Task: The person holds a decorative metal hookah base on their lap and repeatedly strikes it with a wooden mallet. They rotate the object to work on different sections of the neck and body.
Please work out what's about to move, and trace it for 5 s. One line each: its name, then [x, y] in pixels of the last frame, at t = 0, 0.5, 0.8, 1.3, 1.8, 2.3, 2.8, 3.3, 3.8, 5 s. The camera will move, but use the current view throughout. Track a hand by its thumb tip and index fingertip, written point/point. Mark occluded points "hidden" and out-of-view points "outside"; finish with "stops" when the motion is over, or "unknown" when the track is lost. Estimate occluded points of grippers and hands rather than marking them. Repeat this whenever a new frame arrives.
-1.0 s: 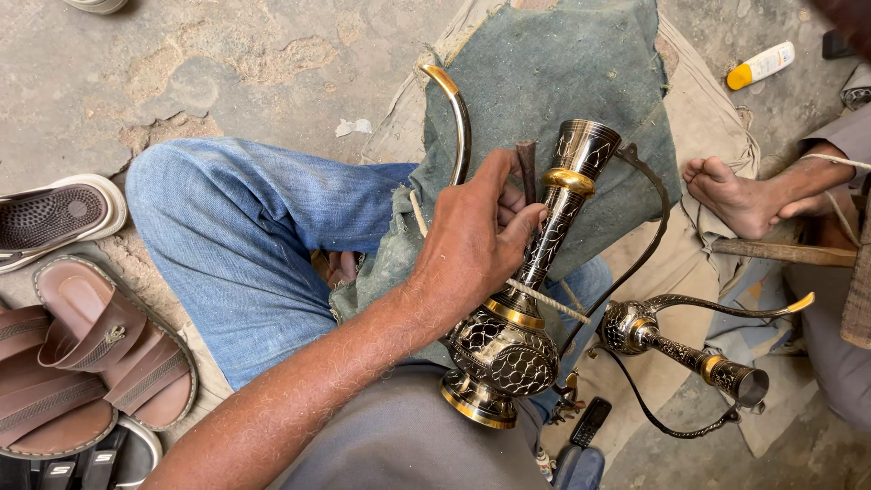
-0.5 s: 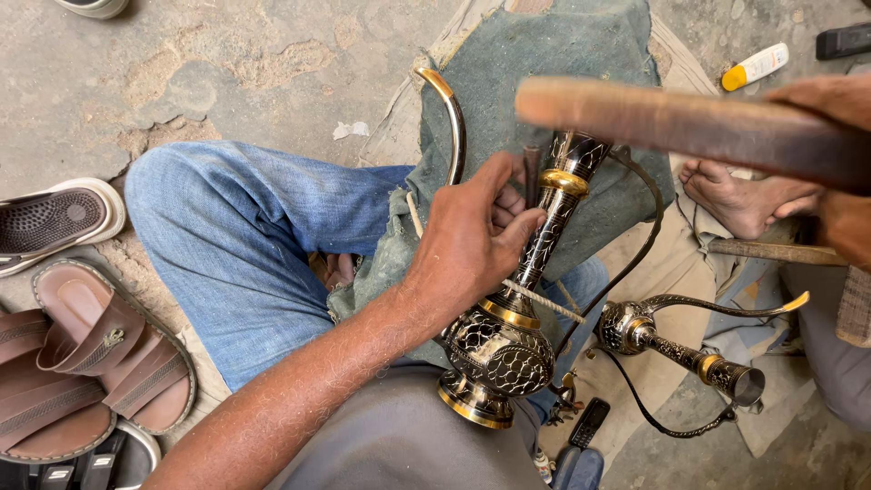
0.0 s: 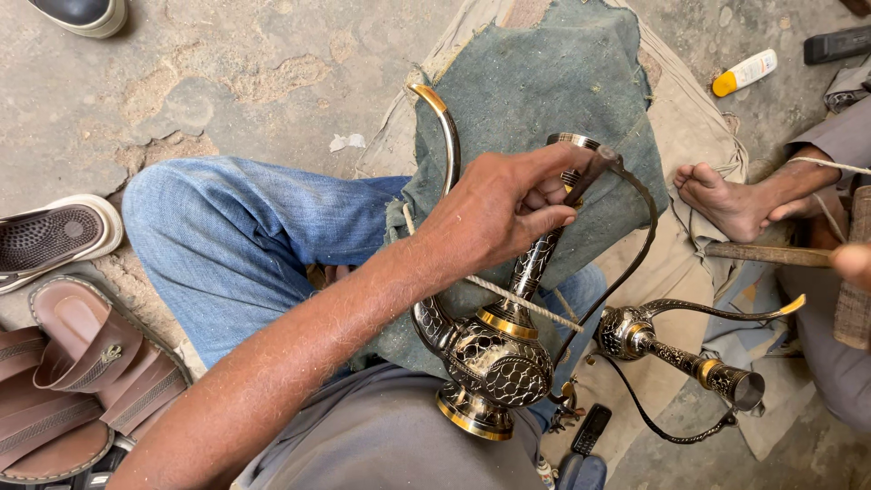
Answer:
small metal chisel: [588, 177] [547, 165] [549, 166] [593, 181] [614, 203] [597, 192] [561, 170] [545, 169] [634, 250] [630, 271]
wooden mallet stick: [718, 139] [735, 143] [770, 85] [762, 172] [752, 284] [739, 229] [717, 119] [713, 152] [801, 314] [735, 384]
left hand: [570, 215]/[589, 156] [556, 210]/[540, 169] [560, 210]/[547, 159] [577, 214]/[604, 158] [585, 233]/[634, 179] [572, 225]/[600, 172] [557, 218]/[566, 163] [551, 214]/[545, 167] [590, 262]/[651, 236] [619, 280]/[659, 292]
right hand: [755, 274]/[756, 276] [783, 244]/[787, 240] [766, 208]/[768, 195] [784, 319]/[779, 287] [760, 354]/[778, 296] [774, 323]/[782, 287] [763, 239]/[770, 212] [748, 222]/[760, 196] [695, 401]/[734, 380] [649, 391]/[672, 390]

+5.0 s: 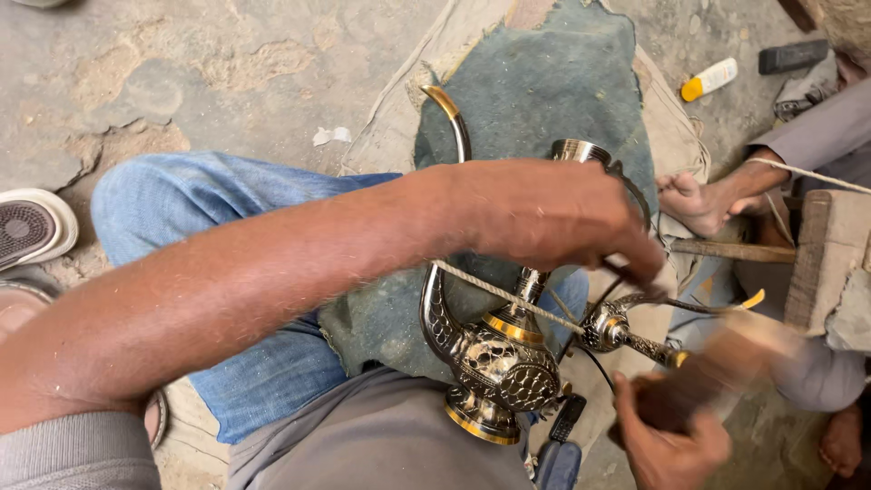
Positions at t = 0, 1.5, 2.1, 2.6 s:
small metal chisel: [634, 278] [609, 224] [610, 246] [603, 271]
wooden mallet stick: [708, 374] [783, 401] [775, 354] [702, 379]
left hand: [624, 286]/[662, 298] [580, 250]/[624, 205] [577, 263]/[623, 228] [578, 275]/[624, 258]
right hand: [630, 383]/[651, 381] [703, 384]/[711, 412] [691, 406]/[714, 380] [671, 386]/[686, 382]

